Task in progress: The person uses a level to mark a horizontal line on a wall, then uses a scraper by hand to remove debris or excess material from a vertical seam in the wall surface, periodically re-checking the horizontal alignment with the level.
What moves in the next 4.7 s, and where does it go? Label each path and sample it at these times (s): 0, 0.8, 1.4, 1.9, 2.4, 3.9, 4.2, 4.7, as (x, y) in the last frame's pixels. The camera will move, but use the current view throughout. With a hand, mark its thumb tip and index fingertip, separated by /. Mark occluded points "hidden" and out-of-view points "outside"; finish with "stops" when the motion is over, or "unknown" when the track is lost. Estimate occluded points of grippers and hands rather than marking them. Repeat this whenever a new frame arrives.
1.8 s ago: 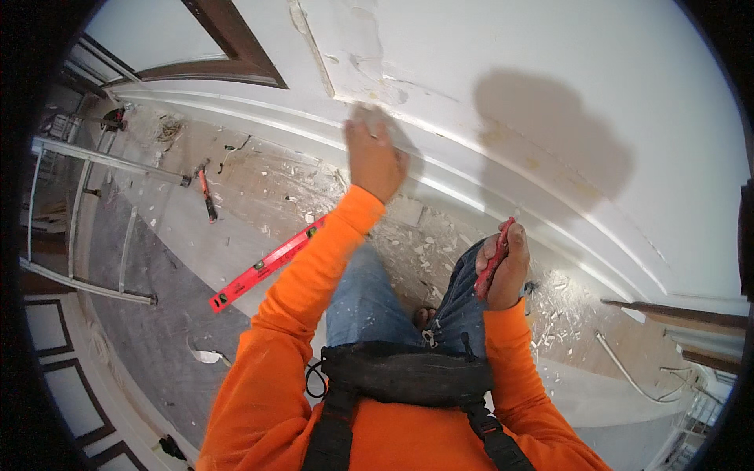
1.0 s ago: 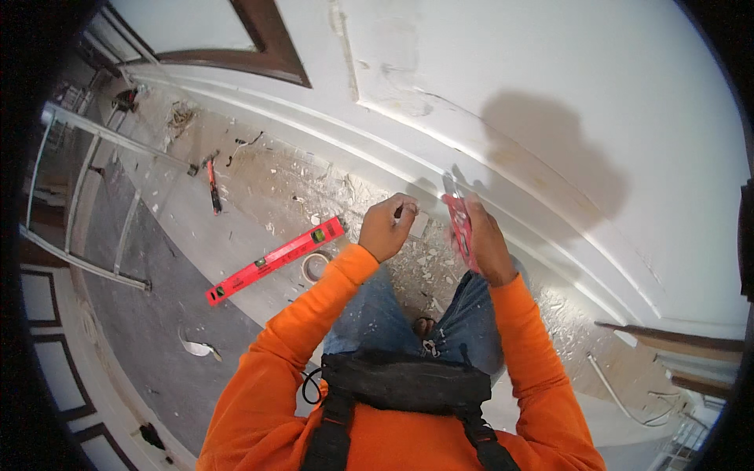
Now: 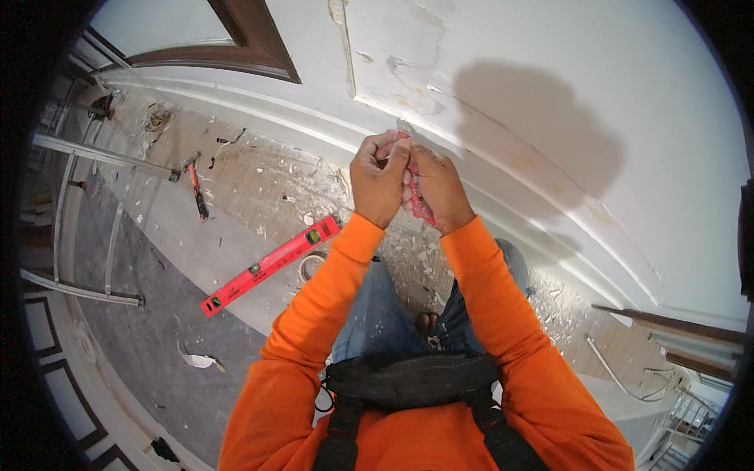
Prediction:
red utility knife: (412, 177) (387, 100) (463, 130) (418, 112) (558, 220) (439, 197) (469, 221) (447, 197)
left hand: (405, 145)/(401, 140) (420, 228)/(423, 231) (425, 236)/(426, 235) (420, 235)/(421, 233) (432, 153)/(398, 108) (434, 145)/(433, 148) (456, 166)/(455, 166) (429, 148)/(432, 148)
right hand: (414, 142)/(396, 155) (412, 103)/(395, 87) (479, 136)/(454, 119) (444, 112)/(422, 101) (563, 232)/(561, 210) (442, 174)/(436, 173) (465, 195)/(459, 191) (448, 172)/(440, 174)

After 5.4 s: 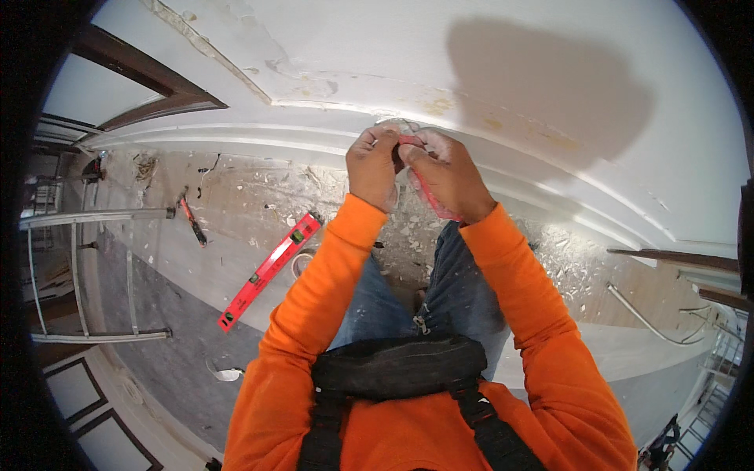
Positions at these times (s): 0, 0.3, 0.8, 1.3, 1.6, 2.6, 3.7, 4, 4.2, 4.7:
red utility knife: (417, 174) (501, 215) (363, 170) (408, 182) (405, 181) (398, 169) (535, 245) (562, 251) (546, 249) (494, 236)
left hand: (390, 129)/(397, 130) (476, 157)/(483, 161) (343, 124)/(353, 122) (389, 126)/(395, 129) (382, 129)/(388, 129) (373, 122)/(379, 124) (466, 173)/(450, 130) (549, 207)/(574, 187) (459, 161)/(490, 143) (339, 114)/(292, 111)
right hand: (408, 149)/(403, 149) (492, 177)/(478, 175) (357, 142)/(356, 144) (403, 147)/(400, 151) (400, 151)/(392, 150) (392, 144)/(382, 143) (554, 208)/(544, 207) (584, 222)/(575, 219) (563, 220)/(554, 219) (506, 202)/(500, 206)

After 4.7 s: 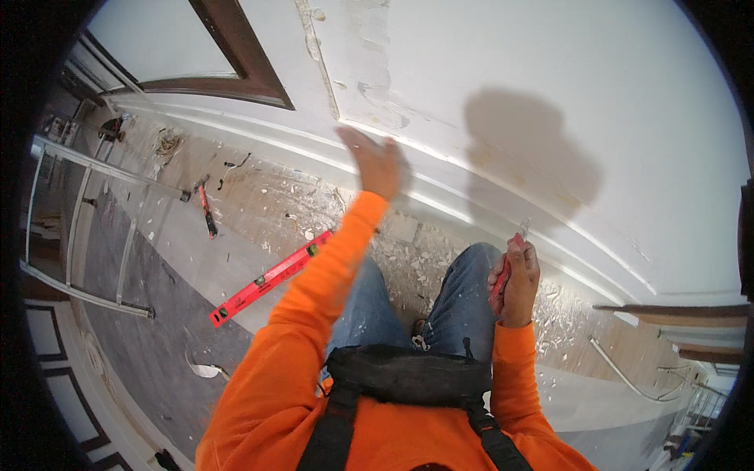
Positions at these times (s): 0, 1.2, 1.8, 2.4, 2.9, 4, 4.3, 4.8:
red utility knife: (505, 271) (531, 303) (540, 322) (542, 298) (599, 290) (583, 270) stops
red spirit level: (271, 278) (271, 278) (267, 281) (344, 260) (487, 195) (511, 212) (530, 224) (523, 221)
left hand: (392, 146)/(349, 132) (348, 135)/(353, 143) (286, 283)/(273, 264) (361, 260)/(369, 228) (513, 208)/(546, 203) (419, 144)/(385, 140) (395, 120)/(391, 125) (393, 116)/(393, 122)
right hand: (519, 243)/(513, 248) (539, 276)/(533, 273) (541, 300)/(543, 306) (553, 279)/(549, 278) (624, 267)/(619, 256) (610, 241)/(609, 244) stops

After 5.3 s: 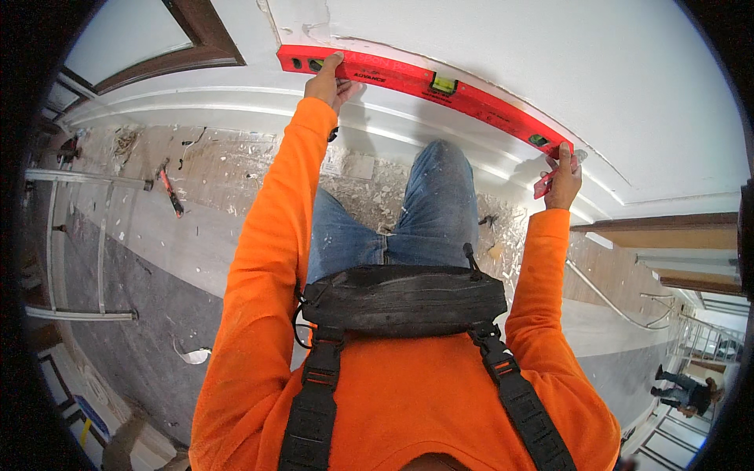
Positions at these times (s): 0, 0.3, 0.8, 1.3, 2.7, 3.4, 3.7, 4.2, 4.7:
red utility knife: (548, 180) (549, 179) (547, 177) (547, 177) (540, 209) (419, 170) (390, 135) (392, 131) (397, 128)
red spirit level: (438, 88) (439, 89) (442, 88) (442, 88) (425, 131) (232, 216) (242, 237) (255, 219) (255, 219)
left hand: (341, 54)/(343, 64) (340, 53)/(343, 64) (337, 54)/(340, 65) (336, 54)/(341, 63) (321, 101)/(328, 107) (198, 217)/(210, 210) (220, 245)/(228, 247) (264, 198)/(259, 195) (375, 92)/(382, 98)
right hand: (565, 145)/(562, 148) (565, 145)/(561, 148) (568, 148)/(565, 150) (567, 147)/(564, 150) (553, 177)/(551, 181) (421, 138)/(408, 146) (387, 106)/(377, 120) (386, 99)/(374, 113) (387, 95)/(382, 111)

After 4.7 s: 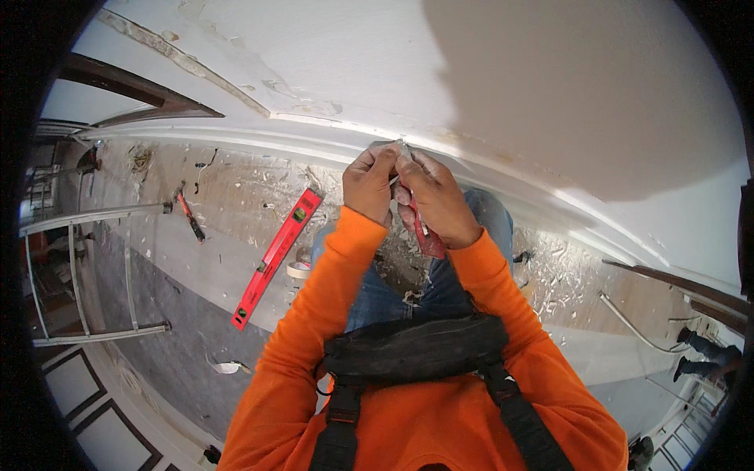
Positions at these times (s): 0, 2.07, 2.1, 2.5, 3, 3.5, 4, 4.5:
red utility knife: (417, 206) (426, 220) (427, 220) (438, 220) (448, 223) (477, 233) (559, 295) (562, 298)
left hand: (390, 147)/(400, 155) (391, 154)/(398, 156) (394, 155)/(400, 157) (403, 150)/(411, 154) (420, 154)/(426, 160) (447, 162)/(453, 172) (550, 221)/(541, 214) (519, 244)/(535, 219)
right hand: (403, 160)/(398, 179) (414, 166)/(402, 183) (415, 166)/(404, 184) (424, 166)/(417, 184) (439, 168)/(431, 188) (467, 178)/(455, 195) (569, 255)/(552, 256) (579, 269)/(564, 265)

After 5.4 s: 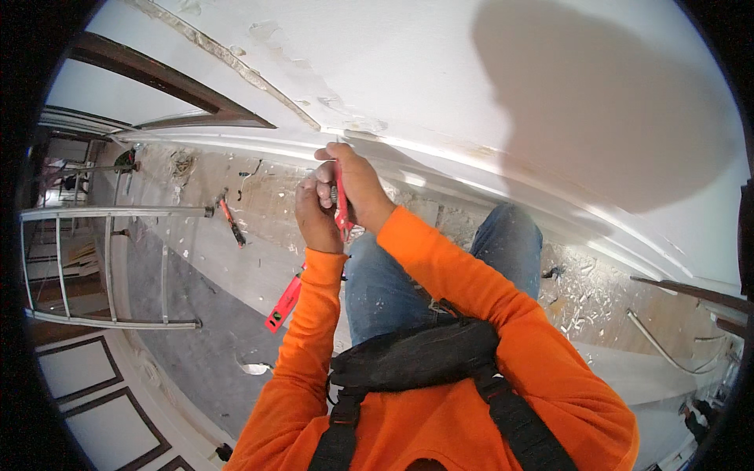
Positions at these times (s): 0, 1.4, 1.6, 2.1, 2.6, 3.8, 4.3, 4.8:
red utility knife: (341, 192) (356, 192) (385, 201) (395, 208) (398, 197) (406, 195) (412, 200) (439, 231)
left hand: (310, 183)/(326, 178) (319, 214)/(326, 215) (326, 214)/(333, 214) (352, 179)/(363, 176) (369, 149)/(379, 149) (375, 147)/(382, 150) (385, 151)/(395, 153) (359, 155)/(331, 135)
right hand: (334, 145)/(321, 159) (341, 143)/(344, 157) (368, 152)/(369, 167) (380, 167)/(382, 174) (380, 157)/(374, 170) (388, 154)/(385, 170) (399, 158)/(393, 172) (421, 186)/(412, 196)

